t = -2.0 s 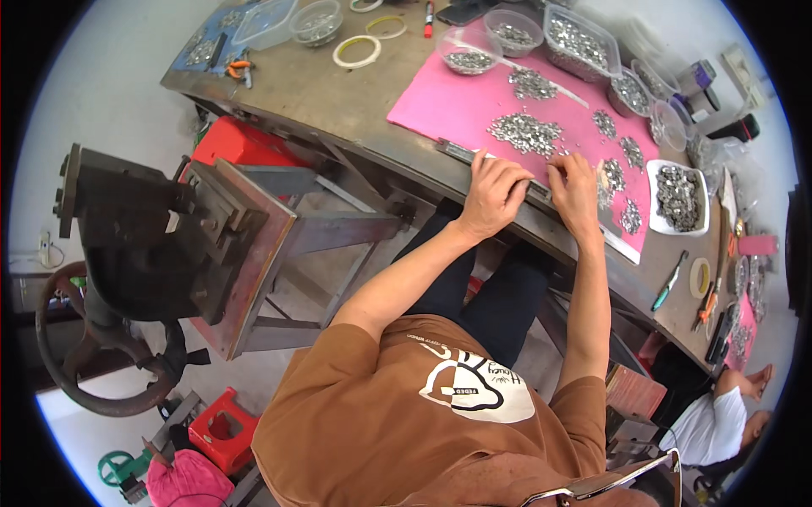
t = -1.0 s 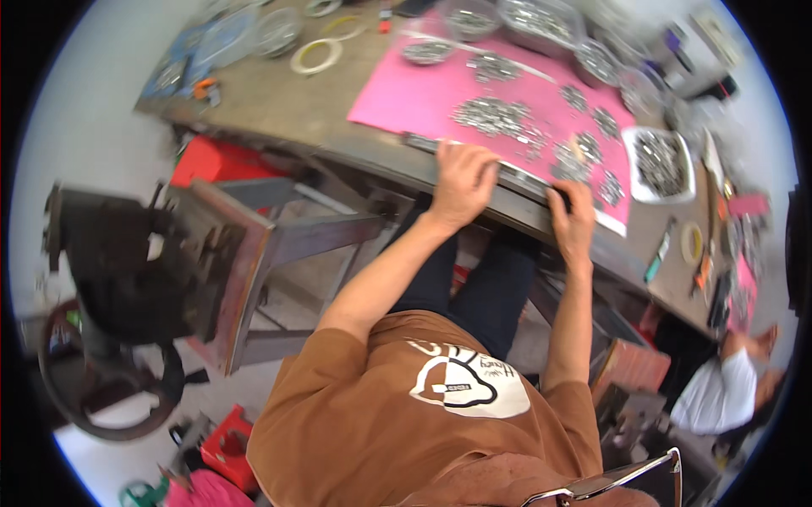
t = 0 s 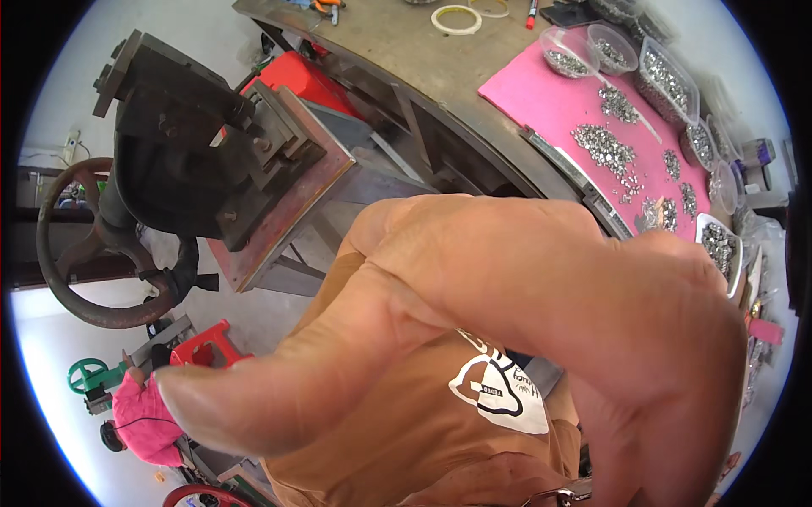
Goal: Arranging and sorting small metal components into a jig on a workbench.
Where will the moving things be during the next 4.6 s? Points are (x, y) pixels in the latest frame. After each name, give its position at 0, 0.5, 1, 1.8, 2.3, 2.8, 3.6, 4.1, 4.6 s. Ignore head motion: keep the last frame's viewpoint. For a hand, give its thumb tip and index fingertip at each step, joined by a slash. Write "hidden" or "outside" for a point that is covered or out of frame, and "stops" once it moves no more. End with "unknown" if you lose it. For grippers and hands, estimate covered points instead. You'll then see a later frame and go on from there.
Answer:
left hand: (413, 206)/(479, 280) (482, 204)/(574, 231) (606, 217)/(702, 212) (591, 234)/(606, 202) (590, 226)/(602, 203) (606, 175)/(611, 171) (612, 182)/(613, 175) (610, 180)/(612, 174) (622, 184)/(624, 182)
right hand: (657, 249)/(659, 244) (656, 252)/(656, 247) (655, 253)/(656, 247) (645, 247)/(646, 242) (636, 246)/(638, 244) (637, 205)/(639, 194) (630, 200)/(631, 192) (630, 201)/(632, 198) (639, 213)/(641, 212)

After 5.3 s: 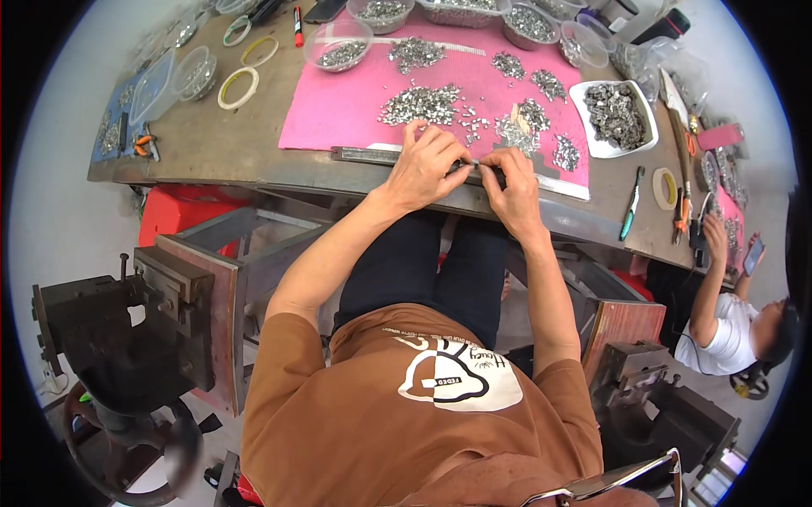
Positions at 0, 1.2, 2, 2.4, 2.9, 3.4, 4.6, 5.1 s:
left hand: (467, 168)/(464, 159) (463, 160)/(463, 154) (456, 125)/(457, 117) (453, 124)/(453, 118) (459, 133)/(459, 127) (481, 169)/(481, 161) stops
right hand: (483, 168)/(488, 162) (484, 164)/(486, 159) (484, 127)/(485, 120) (495, 134)/(493, 128) (481, 130)/(489, 128) (499, 160)/(501, 157) (499, 169)/(502, 164) (490, 134)/(488, 125)

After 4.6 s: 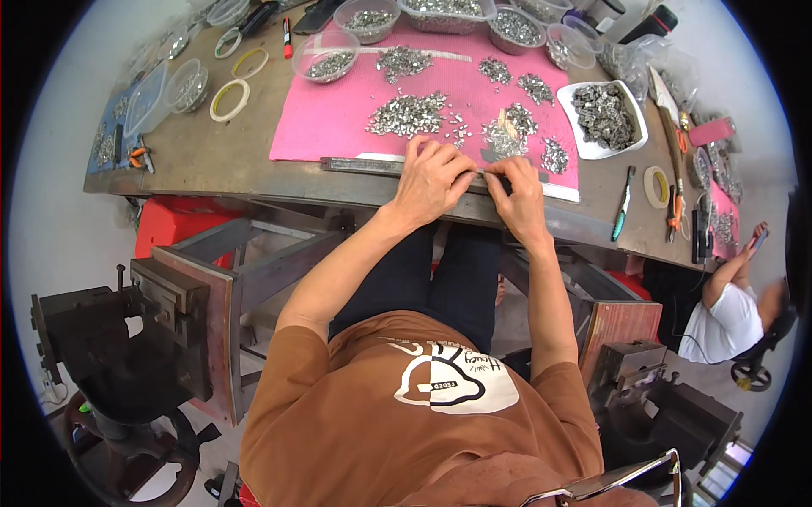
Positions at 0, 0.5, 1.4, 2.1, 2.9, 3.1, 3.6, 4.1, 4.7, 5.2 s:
left hand: (470, 176)/(471, 170) (471, 176)/(469, 169) (469, 180)/(469, 171) (478, 176)/(478, 168) (452, 165)/(464, 155) (454, 165)/(466, 158) (455, 178)/(462, 171) (474, 176)/(476, 170) (494, 172)/(493, 165) (439, 178)/(442, 169)
right hand: (489, 176)/(491, 171) (478, 141)/(476, 133) (491, 182)/(494, 174) (479, 133)/(482, 131) (502, 156)/(503, 150) (502, 180)/(502, 172) (508, 195)/(508, 186) (462, 209)/(465, 205) (515, 173)/(521, 154) (494, 183)/(500, 161)

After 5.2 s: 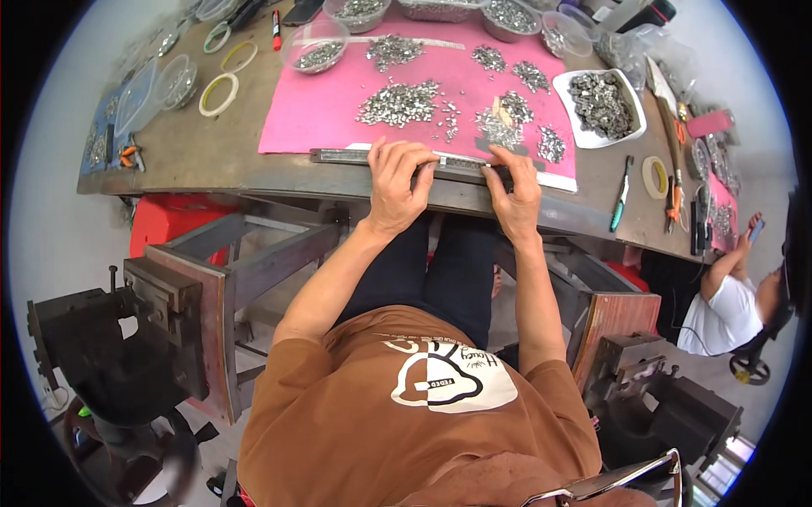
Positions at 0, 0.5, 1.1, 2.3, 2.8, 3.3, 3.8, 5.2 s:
long metal jig bar: (409, 162) (410, 162) (476, 170) (447, 173) stops
left hand: (430, 167)/(433, 157) (349, 171)/(341, 145) (472, 181)/(478, 158) (412, 138)/(413, 133) (444, 130)/(439, 126) (436, 129)/(443, 123) (431, 140)/(432, 136) (441, 176)/(441, 164)
right hand: (488, 171)/(493, 148) (499, 164)/(504, 152) (515, 160)/(522, 150) (529, 90)/(532, 88) (538, 87)/(547, 90) (534, 160)/(541, 159) (525, 158)/(531, 157) (486, 180)/(487, 173)

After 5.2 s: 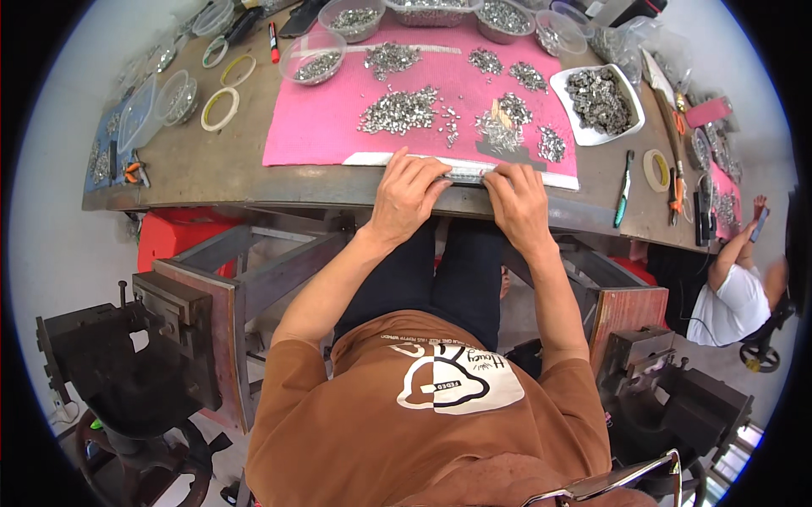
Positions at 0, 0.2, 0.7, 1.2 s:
left hand: (445, 181)/(445, 170) (438, 155)/(437, 151) (447, 149)/(445, 143) (449, 146)/(447, 139)
right hand: (490, 183)/(491, 176) (496, 178)/(492, 168) (463, 139)/(461, 133) (464, 175)/(467, 167)

